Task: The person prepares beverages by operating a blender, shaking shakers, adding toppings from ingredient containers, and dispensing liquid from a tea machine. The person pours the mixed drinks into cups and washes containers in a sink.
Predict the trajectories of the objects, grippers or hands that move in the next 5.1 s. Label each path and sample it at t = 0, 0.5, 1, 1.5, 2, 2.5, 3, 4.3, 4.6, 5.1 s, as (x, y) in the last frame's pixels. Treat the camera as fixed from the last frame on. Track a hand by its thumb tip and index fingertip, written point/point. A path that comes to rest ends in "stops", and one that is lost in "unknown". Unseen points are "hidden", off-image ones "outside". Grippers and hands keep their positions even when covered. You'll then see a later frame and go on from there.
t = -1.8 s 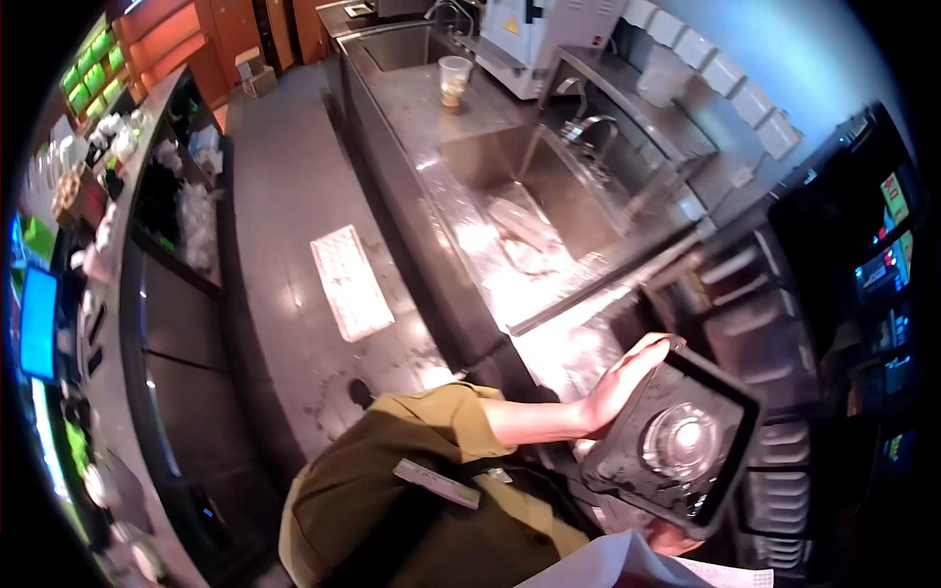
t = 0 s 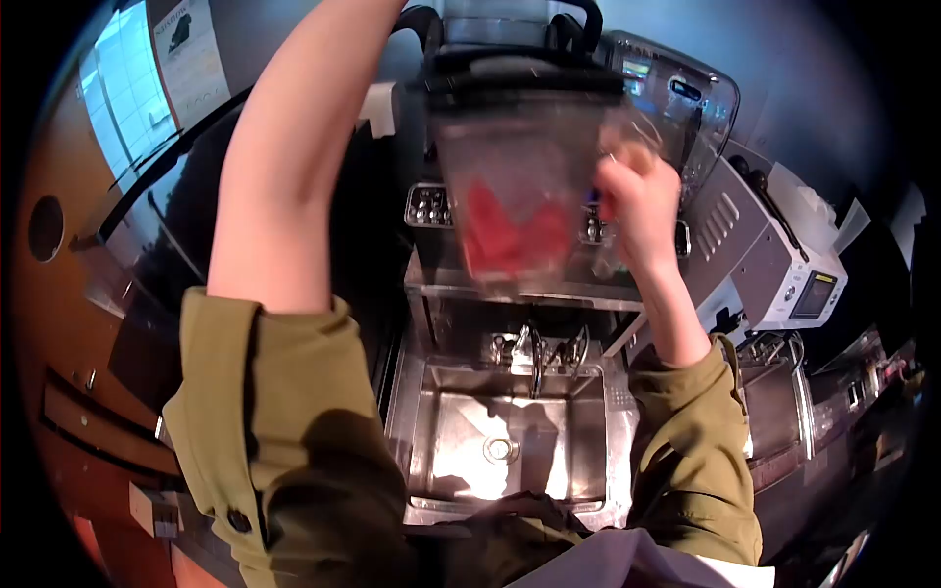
clear plastic cup with label: (724, 435) (724, 435) (724, 435) (724, 435) (724, 435) (724, 435) (724, 435) (839, 404) stops
metal ice scoop: hidden hidden hidden hidden hidden hidden hidden (856, 404) (832, 408) (824, 407)

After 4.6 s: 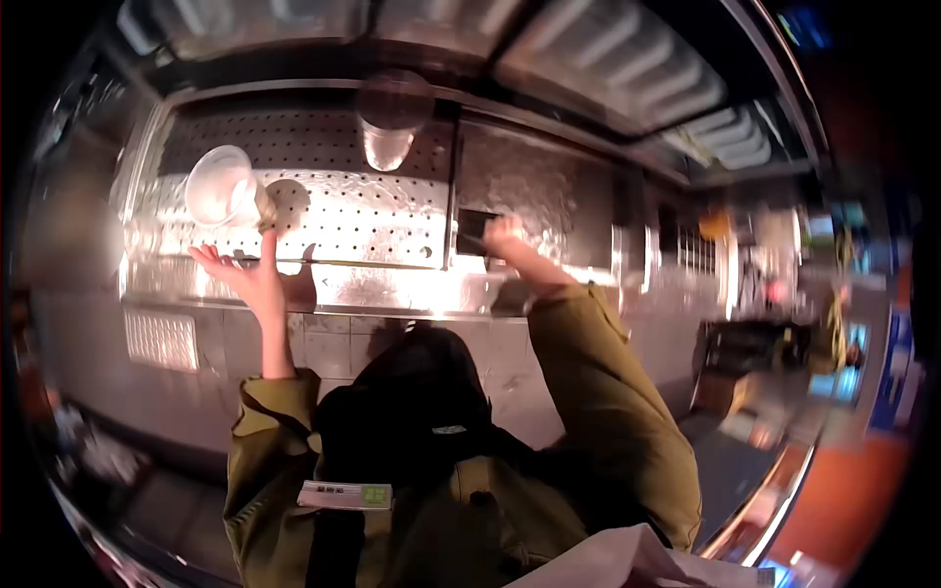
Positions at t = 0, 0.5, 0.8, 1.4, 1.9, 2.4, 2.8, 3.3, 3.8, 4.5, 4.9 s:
metal ice scoop: (478, 234) (498, 229) (499, 227) (734, 257) (782, 239) (765, 238) (543, 215) (514, 224) (486, 232) stops
clear shaker body: hidden hidden hidden (770, 245) (773, 237) (775, 260) (642, 362) (173, 498) (177, 374) (290, 225) (322, 246)
clear domed shaker lid: hidden hidden hidden hidden hidden hidden hidden hidden (76, 226) (283, 182) (289, 225)
small clear shaker cap: hidden hidden hidden hidden hidden hidden hidden hidden (56, 175) (278, 131) hidden
left hand: (267, 236)/(197, 252) (365, 444)/(348, 462) (373, 420)/(345, 434) (731, 222)/(747, 202) (762, 245)/(771, 205) (764, 266)/(759, 224) (631, 333)/(571, 384) (203, 492)/(165, 560) (268, 364)/(128, 370) (363, 239)/(227, 150) (269, 276)/(295, 259)
right hand: (487, 240)/(495, 231) (490, 178)/(498, 176) (511, 194)/(510, 195) (751, 272)/(742, 274) (800, 250)/(799, 250) (783, 255)/(777, 255) (590, 218)/(589, 212) (119, 294)/(115, 262) (56, 241)/(57, 183) (291, 230)/(264, 144) (245, 232)/(258, 154)

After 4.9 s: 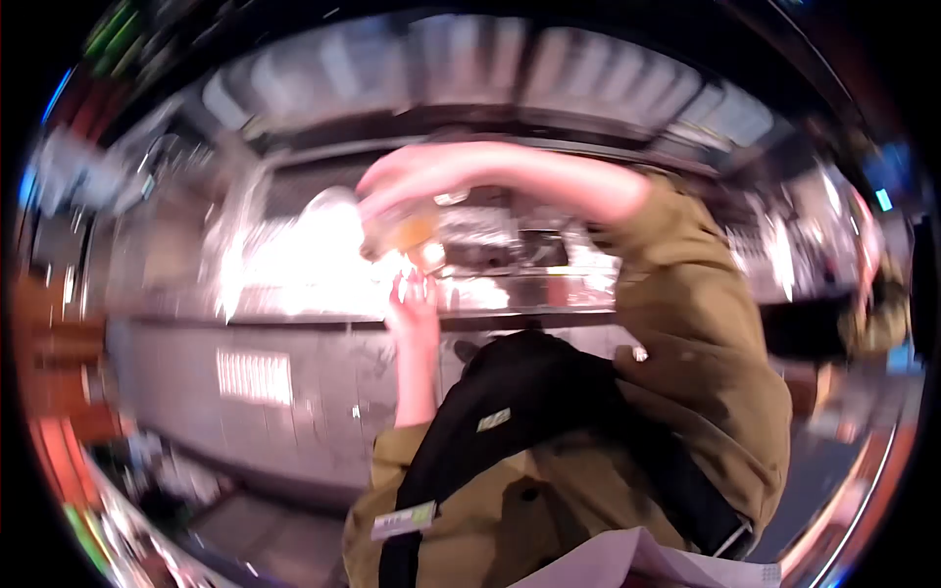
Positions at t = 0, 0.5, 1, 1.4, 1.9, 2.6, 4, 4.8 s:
clear shaker body: (412, 240) (591, 314) (780, 400) (799, 335) (770, 409) (587, 580) (212, 462) (194, 431)
clear domed shaker lid: (391, 220) (625, 378) (726, 426) (745, 362) (719, 418) (640, 523) (355, 486) (332, 461)
small clear shaker cap: hidden hidden hidden hidden hidden (667, 508) (427, 488) (413, 456)
left hand: (372, 273)/(391, 266) (479, 308)/(491, 234) (737, 300)/(695, 208) (706, 271)/(653, 194) (587, 400)/(597, 295) (450, 579)/(449, 514) (177, 450)/(159, 368) (189, 442)/(160, 356)
right hand: (367, 218)/(366, 184) (664, 420)/(677, 400) (739, 436)/(775, 439) (764, 457)/(794, 419) (742, 490)/(768, 496) (667, 527)/(675, 544) (418, 521)/(383, 534) (409, 505)/(380, 520)

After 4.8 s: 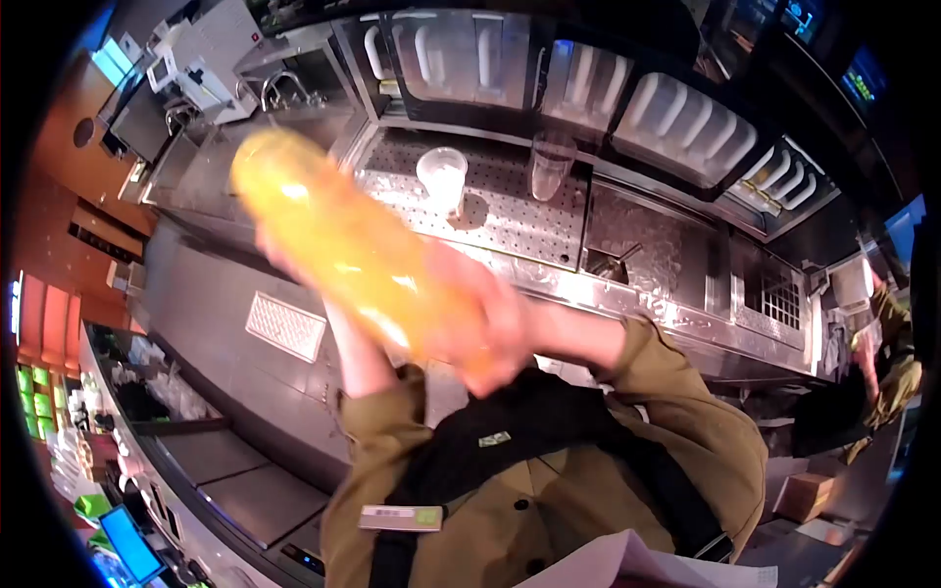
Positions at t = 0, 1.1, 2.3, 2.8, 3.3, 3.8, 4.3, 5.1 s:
clear shaker body: (309, 209) (351, 226) (337, 219) (313, 153) (324, 123) (326, 110) (325, 107) (321, 96)
clear domed shaker lid: (415, 301) (426, 262) (405, 175) (413, 154) (419, 147) (414, 145) (413, 146) (411, 139)
small clear shaker cap: (473, 353) hidden hidden (530, 230) stops
left hand: (270, 247)/(285, 171) (318, 230)/(342, 211) (386, 219)/(395, 147) (377, 185)/(421, 126) (375, 168)/(430, 121) (371, 163)/(432, 124) (368, 161)/(434, 127) (363, 151)/(433, 121)
right hand: (463, 382)/(439, 371) (435, 300)/(404, 228) (480, 217)/(487, 173) (448, 208)/(465, 171) (453, 218)/(465, 193) (444, 219)/(464, 193) (431, 199)/(468, 158) (430, 193)/(458, 160)

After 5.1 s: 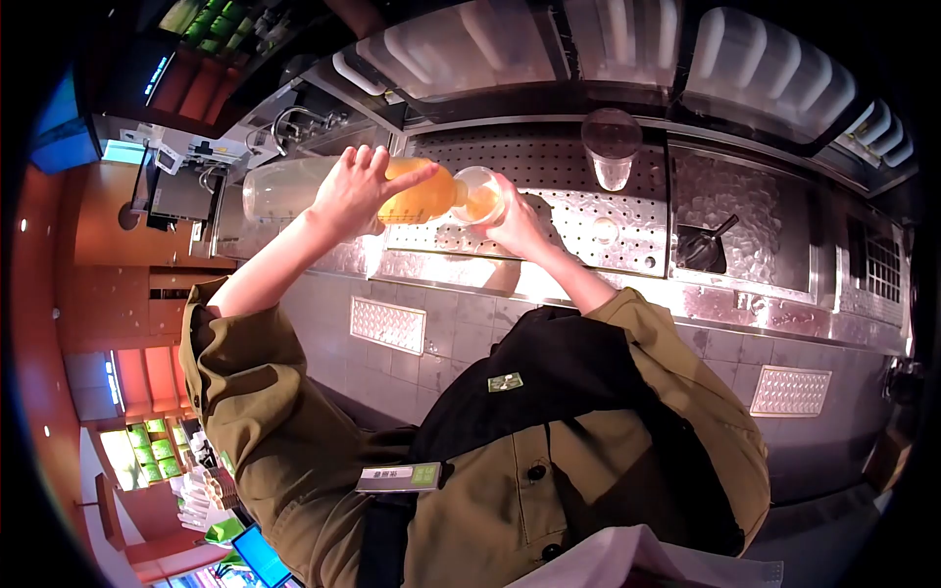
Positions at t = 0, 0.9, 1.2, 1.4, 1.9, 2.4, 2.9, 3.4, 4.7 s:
clear plastic cup with label: (478, 198) (476, 203) (477, 203) (474, 201) (477, 203) (474, 203) (466, 210) (403, 276) (249, 480)
clear shaker body: (294, 193) (277, 190) (265, 186) (278, 189) (297, 178) (277, 177) (264, 214) (232, 355) (242, 539)
clear domed shaker lid: (422, 191) (411, 187) (406, 182) (415, 187) (425, 188) (416, 179) (397, 198) (331, 294) (239, 500)
left hand: (375, 222)/(437, 165) (365, 223)/(425, 160) (358, 218)/(421, 153) (367, 213)/(432, 160) (379, 187)/(448, 166) (367, 173)/(439, 158) (354, 211)/(418, 171) (311, 338)/(331, 266) (254, 517)/(230, 498)
right hand: (474, 228)/(497, 174) (471, 232)/(495, 176) (471, 233)/(496, 177) (469, 232)/(494, 177) (472, 232)/(497, 177) (473, 234)/(499, 172) (460, 239)/(477, 179) (414, 303)/(401, 246) (263, 483)/(248, 477)

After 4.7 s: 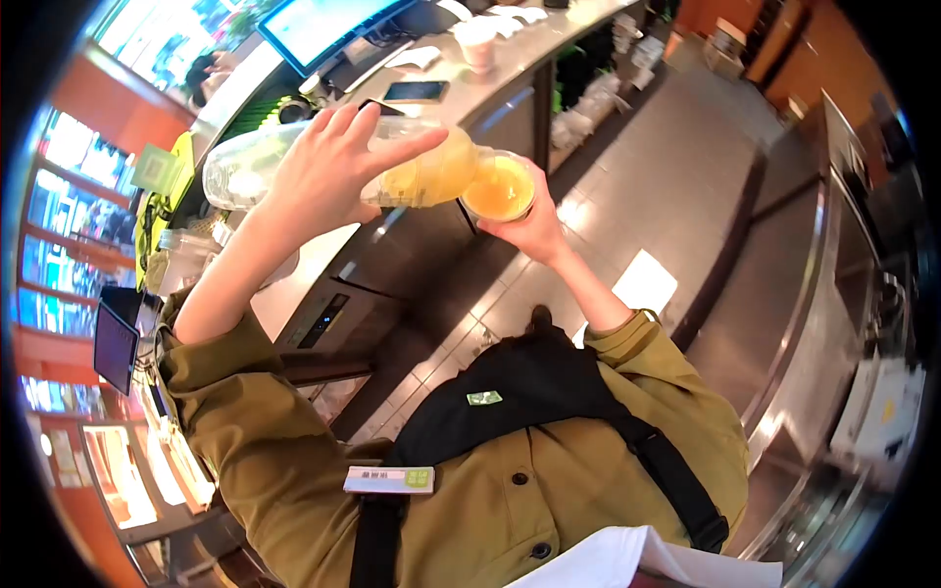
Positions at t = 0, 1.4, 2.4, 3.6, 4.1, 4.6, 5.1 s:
clear plastic cup with label: (498, 188) (403, 70) hidden hidden hidden hidden hidden
clear shaker body: (265, 168) (404, 131) (764, 480) (764, 517) (741, 504) (718, 557) outside
clear domed shaker lid: (429, 163) (412, 138) hidden outside outside outside hidden
left hand: (365, 201)/(443, 133) (418, 156)/(362, 121) (791, 476)/(772, 486) (756, 526)/(777, 523) (762, 508)/(768, 493) (730, 556)/(712, 560) outside
right hand: (481, 225)/(512, 158) (435, 83)/(439, 56) (756, 544)/(763, 550) outside outside outside outside

